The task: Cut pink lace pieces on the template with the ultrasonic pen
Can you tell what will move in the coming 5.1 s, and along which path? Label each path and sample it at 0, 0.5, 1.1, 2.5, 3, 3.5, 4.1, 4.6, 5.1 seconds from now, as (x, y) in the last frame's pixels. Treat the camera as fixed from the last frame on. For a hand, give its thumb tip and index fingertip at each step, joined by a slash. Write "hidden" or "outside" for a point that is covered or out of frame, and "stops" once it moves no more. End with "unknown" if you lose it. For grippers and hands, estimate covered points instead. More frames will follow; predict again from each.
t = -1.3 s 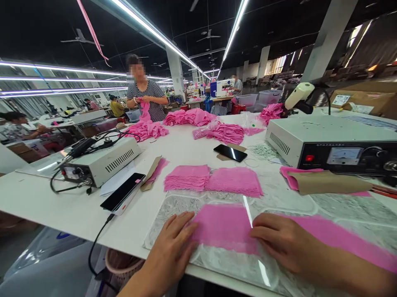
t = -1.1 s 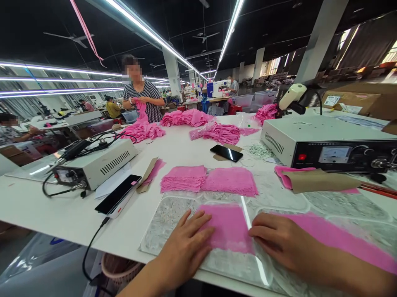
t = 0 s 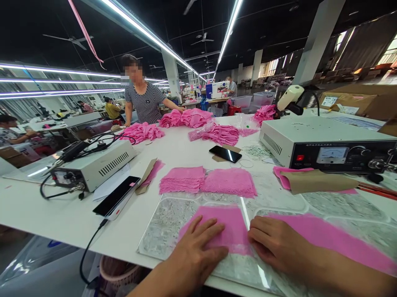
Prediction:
pink lace piece: (219, 229) (219, 229) (220, 230) (205, 216) stops
pink lace piece: (326, 236) (326, 236) (326, 236) (339, 238) (370, 231) (356, 231) (339, 230) (340, 233) (331, 237)
right hand: (254, 234)/(253, 247) (253, 236)/(253, 248) (255, 237)/(253, 249) (374, 248)/(353, 242) outside/(385, 249) (376, 242)/(376, 249) (370, 232)/(377, 242) (371, 236)/(390, 250) (326, 213)/(323, 215)

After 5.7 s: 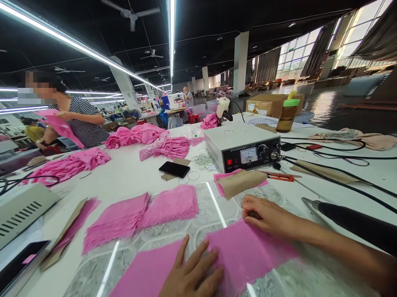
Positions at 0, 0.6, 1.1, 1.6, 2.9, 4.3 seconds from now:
black ultrasonic cutting pen: (359, 223) (359, 223) (359, 223) (380, 231) outside hidden
pink lace piece: (247, 251) (246, 251) (237, 250) (254, 253) stops
left hand: (221, 294)/(221, 270) (219, 292)/(220, 271) (223, 281)/(225, 266) (265, 257)/(279, 245) (270, 264)/(280, 254) (234, 262)/(248, 258)
right hand: (248, 217)/(251, 222) (244, 213)/(244, 219) (292, 236)/(287, 247) (349, 237)/(366, 225) (396, 215)/(391, 216) unknown

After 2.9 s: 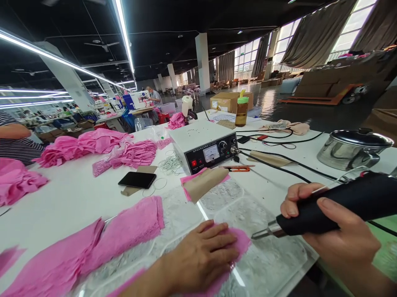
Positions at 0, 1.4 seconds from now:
left hand: (233, 268)/(241, 252) (199, 282)/(213, 269)

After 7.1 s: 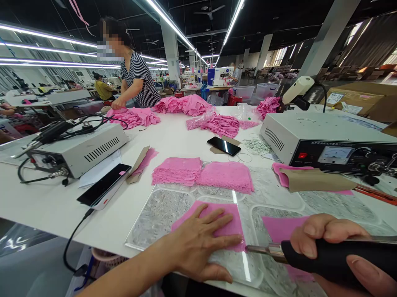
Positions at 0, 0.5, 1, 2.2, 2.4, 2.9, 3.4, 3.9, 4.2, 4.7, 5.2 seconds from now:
black ultrasonic cutting pen: (344, 259) (285, 249) (227, 239) (216, 225) (216, 223) (225, 210) (241, 186) (238, 184) (236, 186) (233, 188) (221, 192)
left hand: (234, 287)/(242, 240) (176, 226)/(192, 220) (158, 236)/(180, 234) (153, 238)/(175, 239) (154, 237)/(175, 236) (156, 233)/(175, 235) (186, 229)/(194, 222) (186, 230)/(193, 223) (172, 240)/(180, 231) (170, 246)/(180, 236) (168, 247)/(179, 237)

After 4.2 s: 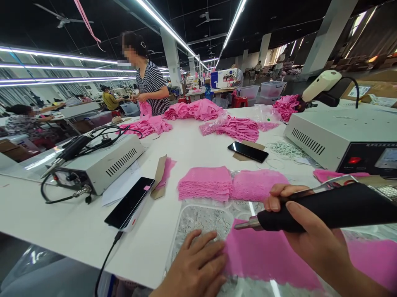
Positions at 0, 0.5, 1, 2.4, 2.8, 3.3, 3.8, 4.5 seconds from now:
black ultrasonic cutting pen: (316, 210) (310, 211) (302, 220) (348, 205) (368, 203) (365, 199) outside outside
left hand: (222, 271)/(228, 258) (220, 278)/(229, 266) (219, 281)/(229, 268) (233, 250)/(242, 234) (228, 249)/(241, 235) (231, 246)/(238, 233) stops
right hand: (284, 199)/(287, 197) (278, 202)/(282, 202) (267, 211)/(275, 208) (307, 193)/(310, 194) (322, 192)/(324, 191) (327, 189)/(328, 190) (359, 191)/(364, 190) (363, 191)/(369, 189)

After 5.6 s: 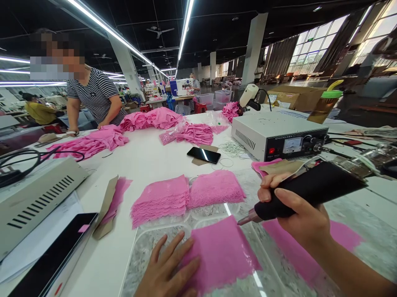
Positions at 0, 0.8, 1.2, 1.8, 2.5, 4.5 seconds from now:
black ultrasonic cutting pen: (304, 191) (312, 194) (330, 204) (354, 192) (353, 182) (375, 204)
left hand: (192, 283)/(198, 259) (194, 286)/(199, 266) (192, 286)/(200, 267) (190, 282)/(196, 259) (327, 286)/(316, 272) outside
right hand: (276, 187)/(279, 186) (286, 193)/(284, 190) (299, 207)/(294, 204) (320, 192)/(312, 189) (322, 182)/(318, 181) (362, 209)/(344, 208)

